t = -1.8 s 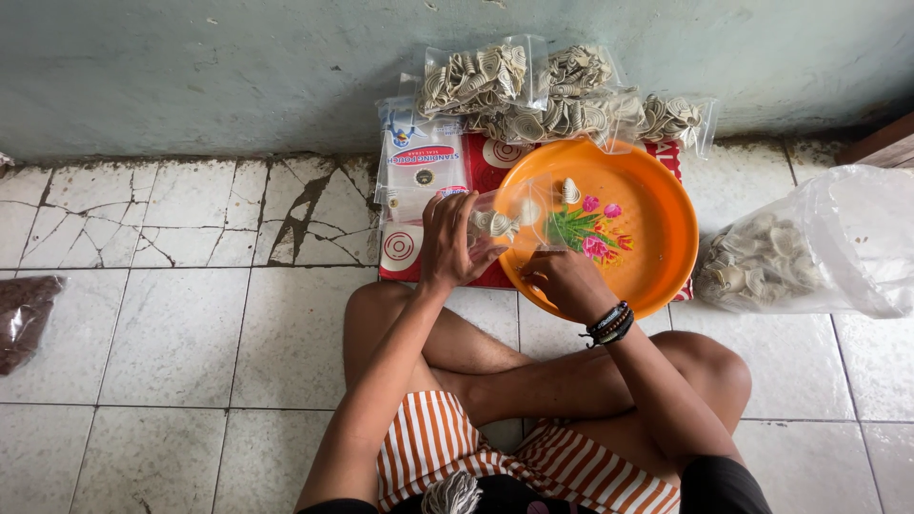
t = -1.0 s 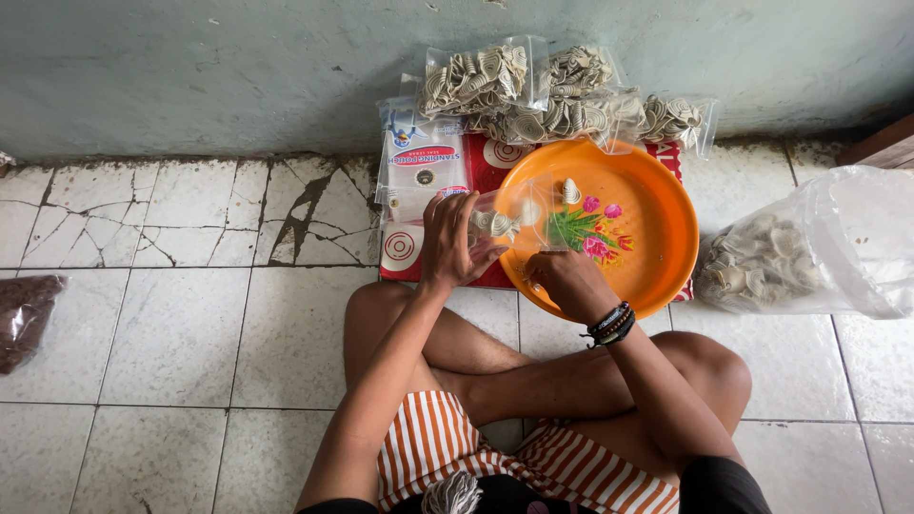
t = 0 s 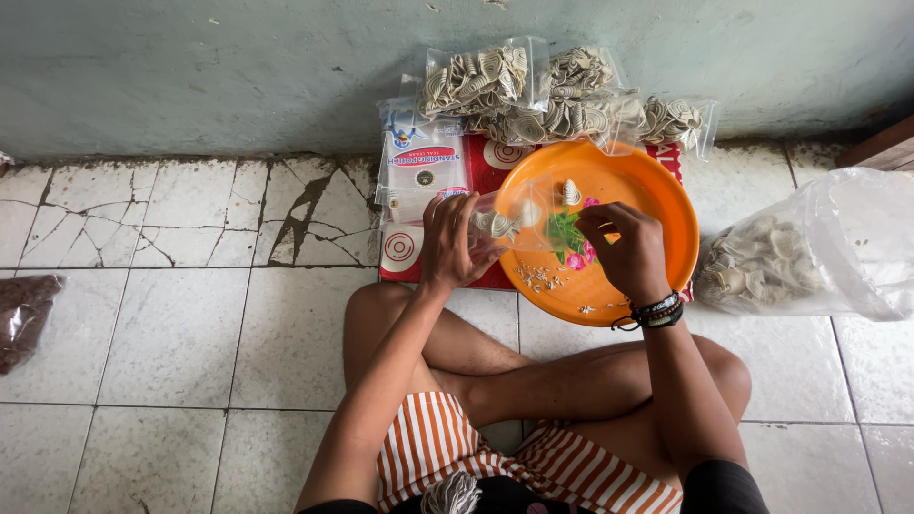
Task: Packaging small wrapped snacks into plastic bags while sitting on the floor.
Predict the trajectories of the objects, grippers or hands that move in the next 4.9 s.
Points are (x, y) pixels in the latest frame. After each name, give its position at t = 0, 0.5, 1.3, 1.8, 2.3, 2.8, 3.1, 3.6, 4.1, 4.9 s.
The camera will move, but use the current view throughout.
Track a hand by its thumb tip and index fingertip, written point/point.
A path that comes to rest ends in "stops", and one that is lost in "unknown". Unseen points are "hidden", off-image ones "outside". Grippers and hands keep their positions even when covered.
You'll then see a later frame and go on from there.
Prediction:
round spiral-striped snack chip: hidden hidden hidden hidden hidden hidden hidden (575, 210) (545, 208) (531, 225)
right hand: (581, 222)/(582, 215) (563, 221)/(570, 211) (566, 220)/(579, 213) (579, 210)/(586, 187) (528, 253)/(516, 213) (531, 249)/(539, 249) (552, 255)/(557, 251) (587, 211)/(585, 199) (557, 209)/(565, 207) (552, 220)/(546, 221)

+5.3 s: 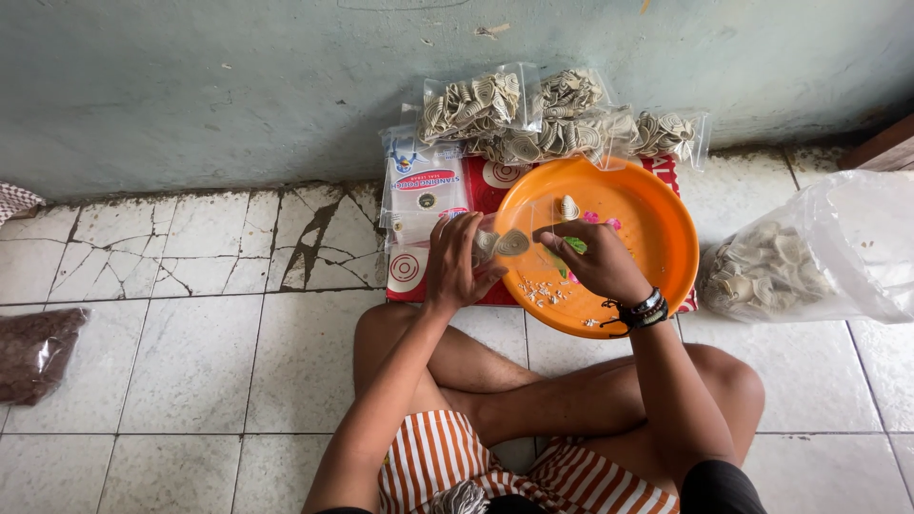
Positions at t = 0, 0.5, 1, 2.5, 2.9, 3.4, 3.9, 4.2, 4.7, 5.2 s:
round spiral-striped snack chip: (568, 207) (568, 207) (568, 207) (583, 205) (556, 214) (512, 239) (506, 241) (510, 239) stops
right hand: (546, 237)/(541, 241) (538, 258)/(543, 224) (542, 251)/(543, 227) (590, 209)/(594, 179) (566, 222)/(577, 205) (589, 214)/(582, 207) (543, 271)/(544, 265) (542, 271)/(539, 249) (535, 279)/(534, 274) (534, 294)/(532, 284)

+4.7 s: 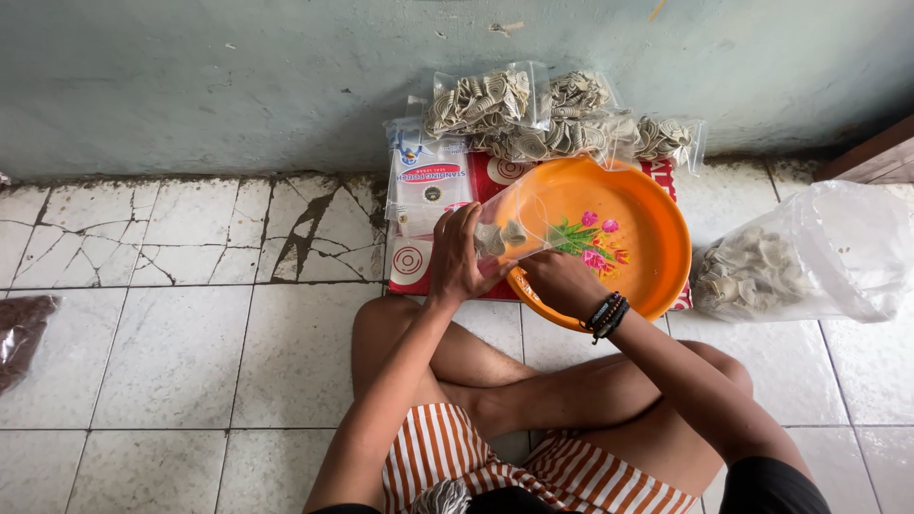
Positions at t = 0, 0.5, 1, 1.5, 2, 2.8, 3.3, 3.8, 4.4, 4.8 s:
small clear plastic snack bag: (513, 228) (509, 230) (512, 231) (513, 231) (511, 232) (508, 232) (511, 228) (467, 197) (473, 199) (474, 223)
large clear plastic snack bag: (800, 257) (800, 257) (800, 257) (800, 257) (800, 257) (800, 257) (800, 257) (804, 262) (816, 246) (894, 214)
left hand: (518, 264)/(480, 204) (516, 262)/(480, 204) (516, 263)/(483, 204) (515, 262)/(483, 204) (514, 263)/(482, 205) (515, 260)/(484, 204) (515, 257)/(484, 205) (478, 218)/(441, 188) (475, 230)/(450, 181) (515, 227)/(488, 181)
right hand: (529, 277)/(528, 271) (529, 290)/(527, 281) (544, 294)/(539, 287) (555, 292)/(550, 275) (549, 294)/(550, 279) (568, 201)/(576, 187) (855, 250)/(873, 236) (881, 270)/outside (912, 227)/outside outside

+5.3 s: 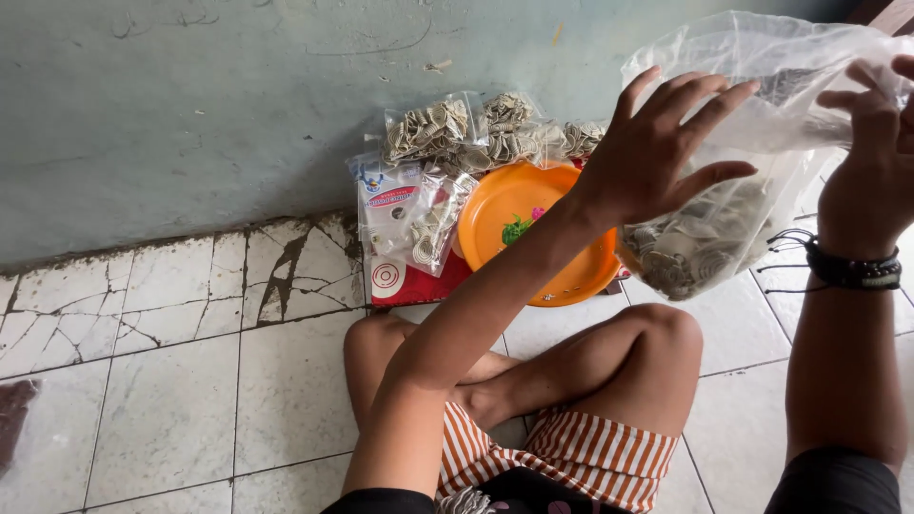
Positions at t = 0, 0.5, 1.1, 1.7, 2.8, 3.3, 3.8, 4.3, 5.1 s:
large clear plastic snack bag: (743, 157) (665, 162) (688, 186) (677, 198) (651, 173) (661, 177) (662, 173) (692, 170) (718, 161)
left hand: (751, 173)/(749, 81) (757, 99)/(728, 108) (771, 29)/(784, 38) (574, 84)/(575, 123) (541, 135)/(543, 155) (526, 114)/(545, 140) (533, 123)/(542, 151) (550, 118)/(562, 135) (570, 106)/(579, 112)
right hand: (886, 93)/(901, 61) (832, 90)/(829, 50) (745, 193)/(725, 194) (742, 199)/(721, 202) (765, 167)/(736, 170) (750, 166)/(766, 148) (747, 164)/(758, 152) (775, 171)/(779, 174) (776, 162)/(781, 174)

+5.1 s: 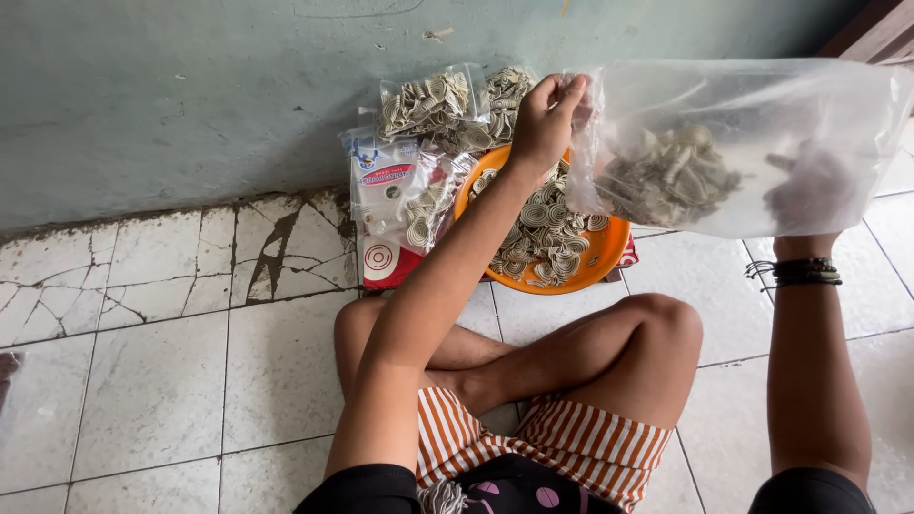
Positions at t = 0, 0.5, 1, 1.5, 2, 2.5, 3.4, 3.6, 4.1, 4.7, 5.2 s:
large clear plastic snack bag: (735, 147) (708, 130) (684, 136) (717, 147) (746, 156) (702, 164) (715, 149) (710, 146) (706, 137) (716, 171) (728, 173)
left hand: (579, 82)/(589, 89) (550, 77)/(563, 82) (535, 85)/(550, 88) (562, 82)/(575, 90) (616, 103)/(619, 95) (572, 104)/(576, 114) (564, 99)/(576, 104) (561, 95)/(572, 97) (552, 94)/(565, 102) (672, 151)/(681, 95) (745, 190)/(748, 122)
right hand: (795, 149)/(800, 163) (785, 152)/(791, 159) (782, 135)/(786, 135) (834, 159)/(819, 154) (783, 174)/(798, 155) (792, 171)/(803, 179) (802, 156)/(816, 182) (809, 148)/(816, 168) (803, 142)/(815, 160) (906, 230)/outside (687, 196)/(767, 157)

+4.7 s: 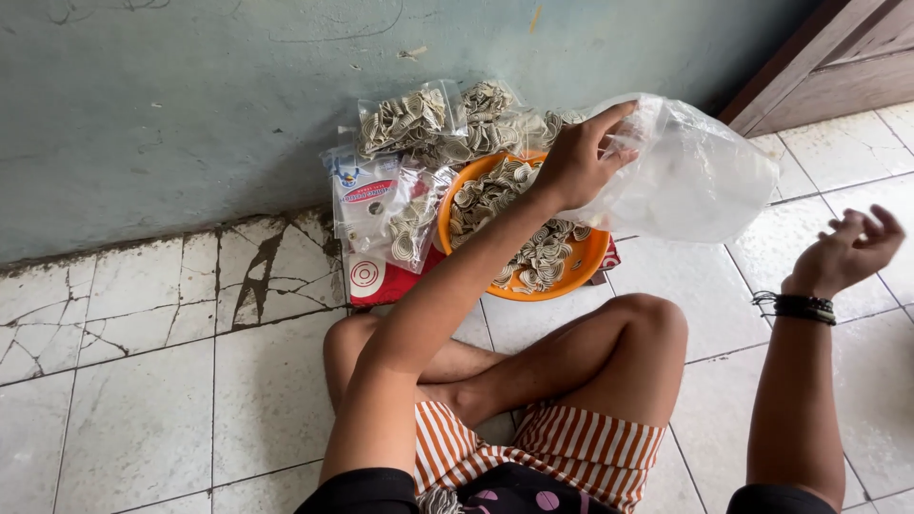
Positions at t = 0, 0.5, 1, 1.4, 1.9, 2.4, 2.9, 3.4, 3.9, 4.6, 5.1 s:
small clear plastic snack bag: (414, 218) (414, 218) (425, 211) (423, 210) (419, 204) (432, 196) (431, 204) (468, 227) (468, 228) (464, 222) (467, 218)
large clear plastic snack bag: (674, 171) (687, 173) (693, 197) (747, 174) (714, 209) (706, 207) stops
left hand: (632, 154)/(636, 102) (703, 188)/(700, 124) (452, 205)/(423, 170) (436, 259)/(406, 183) (425, 243)/(399, 194) (457, 242)/(395, 202) (443, 232)/(410, 195) (458, 257)/(434, 211) (471, 259)/(440, 209) (472, 254)/(436, 203) (465, 250)/(436, 207)
right hand: (857, 217)/(884, 206) (652, 197)/(722, 156) (740, 204)/(745, 200) (763, 201)/(765, 198) (697, 240)/(693, 239) (605, 257)/(646, 228) (529, 256)/(531, 231) (511, 244)/(515, 241) (529, 203)/(530, 195) (504, 184)/(504, 181) (487, 170)/(490, 169)

